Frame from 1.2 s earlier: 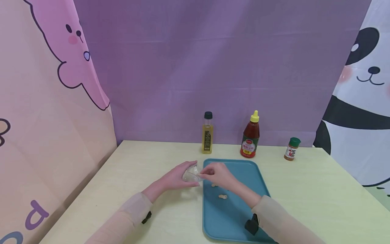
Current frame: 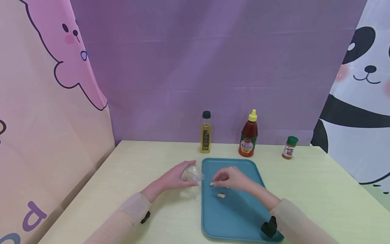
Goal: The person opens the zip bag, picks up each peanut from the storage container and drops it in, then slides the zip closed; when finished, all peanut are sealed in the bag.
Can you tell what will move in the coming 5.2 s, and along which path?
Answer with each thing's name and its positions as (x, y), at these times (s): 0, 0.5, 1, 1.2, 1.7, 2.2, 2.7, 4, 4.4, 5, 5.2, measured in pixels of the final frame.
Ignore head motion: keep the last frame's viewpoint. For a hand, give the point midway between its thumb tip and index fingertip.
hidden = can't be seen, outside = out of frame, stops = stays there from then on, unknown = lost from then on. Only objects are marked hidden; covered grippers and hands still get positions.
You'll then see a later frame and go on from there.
peanut in shell: (221, 195) (221, 196) (219, 192) (219, 192) (219, 192) (213, 179) (201, 175) hidden hidden hidden hidden
right hand: (220, 180) (226, 192) (225, 189) (225, 189) (226, 190) (220, 178) (208, 173) (215, 170) (228, 170) (232, 173) (233, 174)

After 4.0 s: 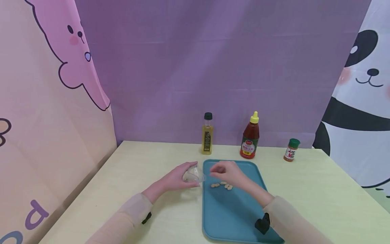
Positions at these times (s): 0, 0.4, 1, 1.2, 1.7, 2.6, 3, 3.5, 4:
peanut in shell: (226, 178) (226, 178) (226, 178) (226, 178) (227, 178) (229, 178) (227, 170) (211, 170) (200, 176)
right hand: (217, 171) (230, 171) (234, 174) (234, 176) (235, 176) (236, 176) (234, 169) (218, 169) (208, 173)

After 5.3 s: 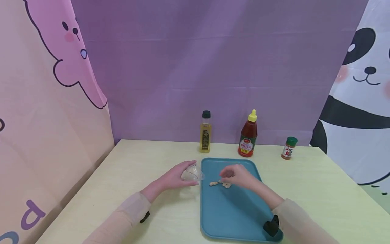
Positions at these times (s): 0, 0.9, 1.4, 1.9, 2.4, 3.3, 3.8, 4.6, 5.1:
peanut in shell: (228, 186) (229, 188) (227, 189) (229, 191) (228, 185) (205, 172) (198, 174) hidden hidden
right hand: (227, 176) (234, 184) (234, 187) (235, 189) (235, 184) (212, 170) (207, 172) (217, 173) (227, 175)

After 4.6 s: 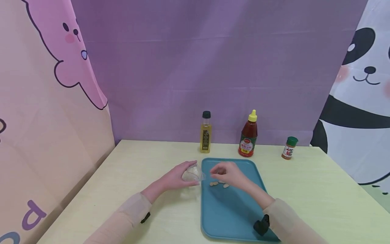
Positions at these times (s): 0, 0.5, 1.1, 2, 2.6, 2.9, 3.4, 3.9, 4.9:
peanut in shell: (226, 186) (226, 186) (226, 186) (225, 189) (222, 182) (215, 175) (203, 173) (198, 175) hidden
right hand: (217, 173) (227, 175) (231, 183) (232, 187) (229, 181) (221, 173) (211, 172) (207, 173) (222, 172)

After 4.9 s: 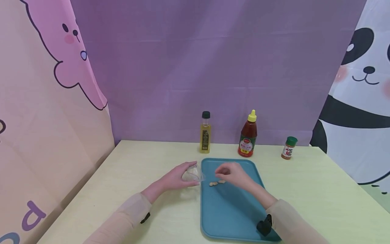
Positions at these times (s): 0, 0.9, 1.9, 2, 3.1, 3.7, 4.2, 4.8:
peanut in shell: (221, 182) (224, 186) (224, 186) (224, 186) (208, 170) (198, 174) hidden hidden
right hand: (222, 172) (229, 182) (231, 185) (231, 185) (215, 170) (206, 172) (206, 173) (213, 171)

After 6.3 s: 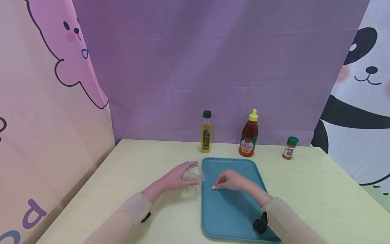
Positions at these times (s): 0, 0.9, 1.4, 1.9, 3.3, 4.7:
clear plastic zip bag: hidden hidden (193, 177) (192, 176) (192, 176) (200, 164)
peanut in shell: (214, 188) (213, 177) (203, 169) (197, 173) hidden hidden
right hand: (222, 184) (221, 176) (211, 169) (206, 171) (208, 178) (218, 147)

